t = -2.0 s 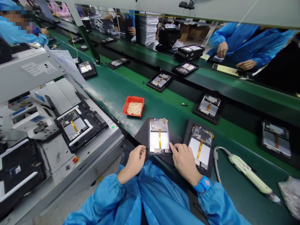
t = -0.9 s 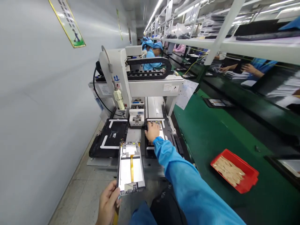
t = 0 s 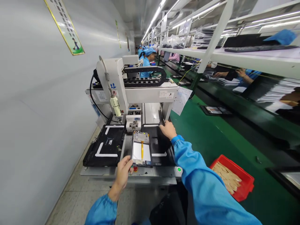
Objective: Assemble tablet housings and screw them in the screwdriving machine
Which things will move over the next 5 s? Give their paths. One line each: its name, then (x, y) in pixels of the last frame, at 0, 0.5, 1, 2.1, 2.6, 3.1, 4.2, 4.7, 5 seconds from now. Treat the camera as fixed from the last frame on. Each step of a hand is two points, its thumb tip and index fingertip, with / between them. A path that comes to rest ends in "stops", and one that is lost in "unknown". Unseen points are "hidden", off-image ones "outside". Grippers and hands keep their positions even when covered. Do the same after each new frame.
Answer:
open tablet with yellow ribbon cable: (142, 149) (153, 139) (152, 141) stops
open tablet with yellow ribbon cable: (163, 124) (215, 143) outside hidden hidden hidden hidden hidden hidden
left hand: (133, 159)/(134, 160) (147, 148)/(148, 148) (175, 189)/(182, 183) unknown
right hand: (161, 125)/(162, 123) (224, 133)/(224, 125) outside unknown

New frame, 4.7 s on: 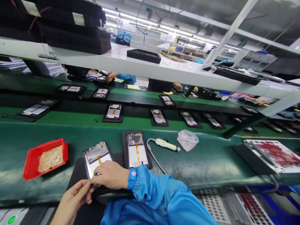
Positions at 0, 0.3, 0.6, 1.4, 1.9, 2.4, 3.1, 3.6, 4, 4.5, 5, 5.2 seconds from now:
open tablet with yellow ribbon cable: (99, 160) (99, 160) (99, 160) (99, 160) (99, 160) (99, 160) (99, 160) (80, 176) hidden hidden hidden hidden
small black component: (97, 175) (97, 174) (91, 174) (105, 160) (105, 174) (108, 173) hidden hidden hidden hidden hidden hidden
left hand: (94, 180)/(95, 180) (93, 174)/(94, 176) (88, 178)/(95, 174) (46, 159)/(48, 160) (38, 166)/(46, 159) (99, 194)/(104, 179) (87, 190)/(87, 183) (65, 206)/(68, 211) unknown
right hand: (94, 182)/(93, 181) (94, 174)/(96, 175) (93, 175)/(91, 176) (104, 164)/(107, 164) (108, 178)/(104, 180) (112, 178)/(106, 177) (118, 164)/(115, 160) (104, 158)/(100, 157) outside outside unknown

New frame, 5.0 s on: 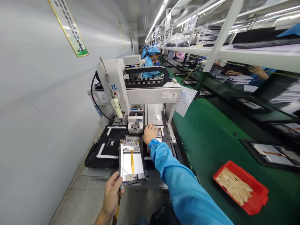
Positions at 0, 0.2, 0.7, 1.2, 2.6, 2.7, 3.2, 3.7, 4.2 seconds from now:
open tablet with yellow ribbon cable: (156, 136) (162, 133) (201, 171) outside outside hidden hidden hidden hidden
open tablet with yellow ribbon cable: (132, 161) (135, 154) (156, 142) (165, 154) stops
left hand: (124, 175)/(125, 177) (128, 167)/(129, 169) (150, 149)/(150, 149) (173, 193)/(181, 187) outside outside unknown
right hand: (145, 134)/(147, 126) (155, 127)/(157, 124) unknown

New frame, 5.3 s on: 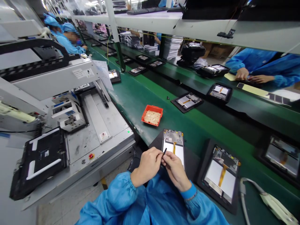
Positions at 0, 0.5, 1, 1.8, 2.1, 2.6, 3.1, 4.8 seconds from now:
open tablet with yellow ribbon cable: (81, 88) (81, 88) (81, 88) (81, 88) (81, 88) (81, 88) (81, 88) (92, 111)
open tablet with yellow ribbon cable: (173, 149) (173, 149) (173, 149) (173, 149) (173, 149) (173, 149) (173, 149) (72, 148)
small black component: (165, 152) (164, 152) (163, 150) (176, 163) (175, 166) (174, 166) hidden hidden
left hand: (160, 154)/(164, 157) (160, 154)/(163, 156) (161, 154)/(161, 157) (150, 118)/(151, 119) (150, 132)/(152, 133) (164, 174)/(172, 169) (166, 176)/(172, 170) (65, 164)/(73, 163)
right hand: (163, 155)/(163, 156) (162, 155)/(163, 155) (162, 153)/(163, 154) (181, 165)/(178, 164) (179, 173)/(173, 169) (178, 175)/(171, 170) (184, 176)/(178, 166) (89, 108)/(90, 105)

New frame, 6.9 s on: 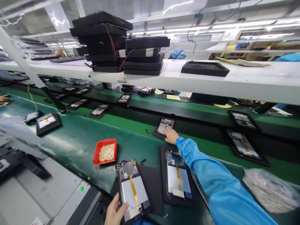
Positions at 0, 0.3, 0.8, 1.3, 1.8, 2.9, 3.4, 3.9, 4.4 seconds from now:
open tablet with yellow ribbon cable: (133, 189) (136, 177) (166, 138) (172, 133) stops
open tablet with yellow ribbon cable: (165, 127) (168, 125) (179, 109) (165, 131) (131, 178) stops
small black component: (148, 131) (148, 131) (143, 145) (137, 165) (127, 194) (134, 185) (133, 185) (145, 177) (144, 193)
left hand: (128, 199)/(126, 191) (130, 185)/(127, 177) (163, 137)/(162, 139) (150, 152)/(152, 152) (114, 193)/(118, 188) (119, 199)/(125, 199) (120, 201)/(124, 201) (102, 153)/(101, 154) (103, 166)/(106, 169)
right hand: (167, 137)/(165, 131) (167, 134)/(165, 128) (188, 114)/(184, 111) (186, 140)/(175, 132) (137, 200)/(133, 191) (122, 196)/(126, 198) (121, 195)/(125, 198) (138, 186)/(142, 186) (140, 206)/(135, 206)

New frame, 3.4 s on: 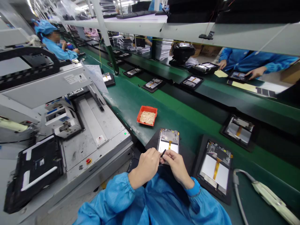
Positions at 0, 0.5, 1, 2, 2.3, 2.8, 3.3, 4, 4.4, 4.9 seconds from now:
open tablet with yellow ribbon cable: hidden (91, 127) (91, 127) (91, 127) (91, 127) (91, 127) (91, 127) (90, 120) (101, 113) (130, 106)
open tablet with yellow ribbon cable: (168, 146) (168, 146) (168, 146) (168, 146) (168, 146) (169, 148) (124, 144) (65, 157) (79, 127) (88, 124)
small black component: (163, 153) (176, 154) (170, 164) (170, 165) hidden hidden hidden hidden hidden hidden
left hand: (159, 157)/(162, 159) (147, 117)/(145, 118) (149, 127)/(149, 130) (160, 173)/(166, 166) (160, 173)/(166, 166) (160, 161)/(158, 158) (112, 161)/(118, 161) (61, 175)/(68, 174) (76, 136)/(80, 140) (85, 138)/(86, 131)
right hand: (163, 154)/(164, 158) (177, 156)/(179, 158) (173, 170)/(168, 168) (176, 175)/(169, 168) (175, 172)/(168, 163) (182, 168)/(178, 162) (145, 136)/(141, 133) (79, 121)/(79, 115) (96, 104)/(99, 104) (129, 96)/(132, 92)

